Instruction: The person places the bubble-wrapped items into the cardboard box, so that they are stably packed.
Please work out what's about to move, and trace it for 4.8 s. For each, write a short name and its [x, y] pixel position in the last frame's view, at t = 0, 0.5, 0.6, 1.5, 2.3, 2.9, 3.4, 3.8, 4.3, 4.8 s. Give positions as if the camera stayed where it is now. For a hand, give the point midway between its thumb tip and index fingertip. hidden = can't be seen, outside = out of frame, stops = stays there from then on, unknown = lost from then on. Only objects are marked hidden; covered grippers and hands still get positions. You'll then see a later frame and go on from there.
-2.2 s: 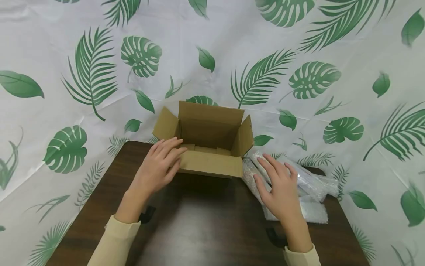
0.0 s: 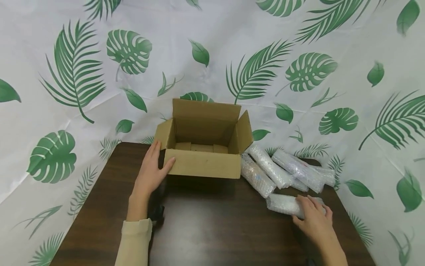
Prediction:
white bubble-wrapped bundle: [295, 206] [302, 205] [300, 201] [275, 151] [210, 114] [192, 142] hidden hidden hidden hidden
right hand: [297, 208] [309, 208] [307, 204] [281, 153] [223, 115] [196, 141] [197, 150] [195, 150] [200, 126] [245, 120]

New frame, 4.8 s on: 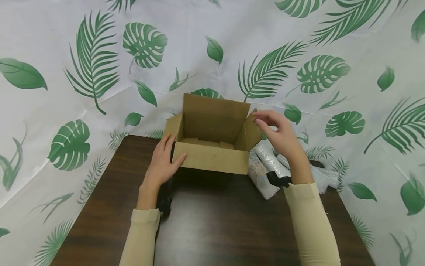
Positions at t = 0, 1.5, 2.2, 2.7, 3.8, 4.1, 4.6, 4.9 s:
pinkish bubble-wrapped bundle: [262, 180] [259, 172] [257, 170] [261, 170] [288, 134] [268, 119] [213, 115] [205, 124]
right hand: [257, 119] [260, 170] [258, 171] [264, 171] [298, 138] [279, 123] [224, 118] [212, 124]

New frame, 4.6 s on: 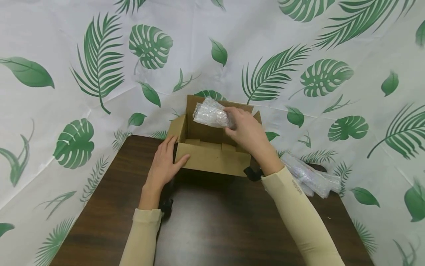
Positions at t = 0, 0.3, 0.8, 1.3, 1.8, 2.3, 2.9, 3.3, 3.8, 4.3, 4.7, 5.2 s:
pinkish bubble-wrapped bundle: [216, 115] [209, 125] [205, 134] [205, 139] [204, 143] [213, 144] stops
right hand: [227, 119] [215, 125] [209, 132] [213, 136] [212, 135] [216, 134] [239, 130] [269, 139] [282, 156] [274, 162] [271, 162] [275, 163]

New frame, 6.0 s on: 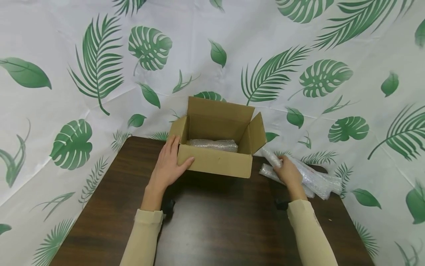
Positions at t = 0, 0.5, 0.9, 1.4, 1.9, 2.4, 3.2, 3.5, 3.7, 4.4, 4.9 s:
slim white bubble-wrapped roll: [276, 162] [281, 152] [284, 141] [279, 121] [250, 112] [218, 125] [212, 136] stops
right hand: [279, 162] [283, 154] [288, 140] [284, 122] [258, 113] [224, 124] [216, 133] [215, 131] [214, 132] [215, 133] [256, 138]

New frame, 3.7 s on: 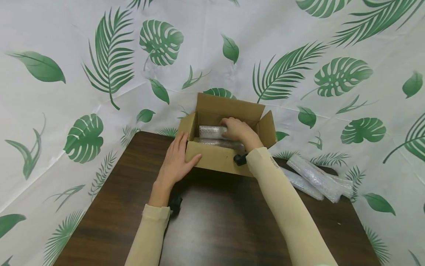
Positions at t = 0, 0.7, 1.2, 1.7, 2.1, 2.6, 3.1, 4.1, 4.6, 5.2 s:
purplish bubble-wrapped bundle: [315, 178] [315, 178] [315, 178] [315, 178] [316, 177] [315, 174] [314, 173] [313, 150] [315, 135] [293, 118]
right hand: [222, 130] [224, 131] [268, 138] [307, 160] [312, 175] [312, 174] [315, 175] [316, 153] [321, 139] [301, 122]

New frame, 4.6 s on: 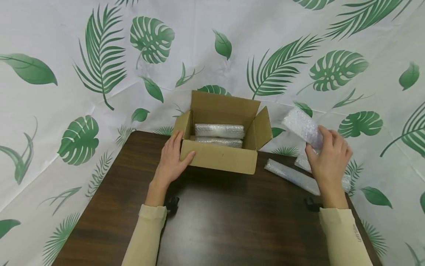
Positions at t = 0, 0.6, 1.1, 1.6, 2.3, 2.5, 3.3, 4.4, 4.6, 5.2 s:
purplish bubble-wrapped bundle: [309, 132] [285, 114] [248, 105] [211, 121] [216, 134] [216, 134] [218, 141] stops
right hand: [317, 135] [297, 118] [262, 106] [221, 123] [221, 134] [221, 134] [225, 132] [285, 149] [290, 157] [290, 175]

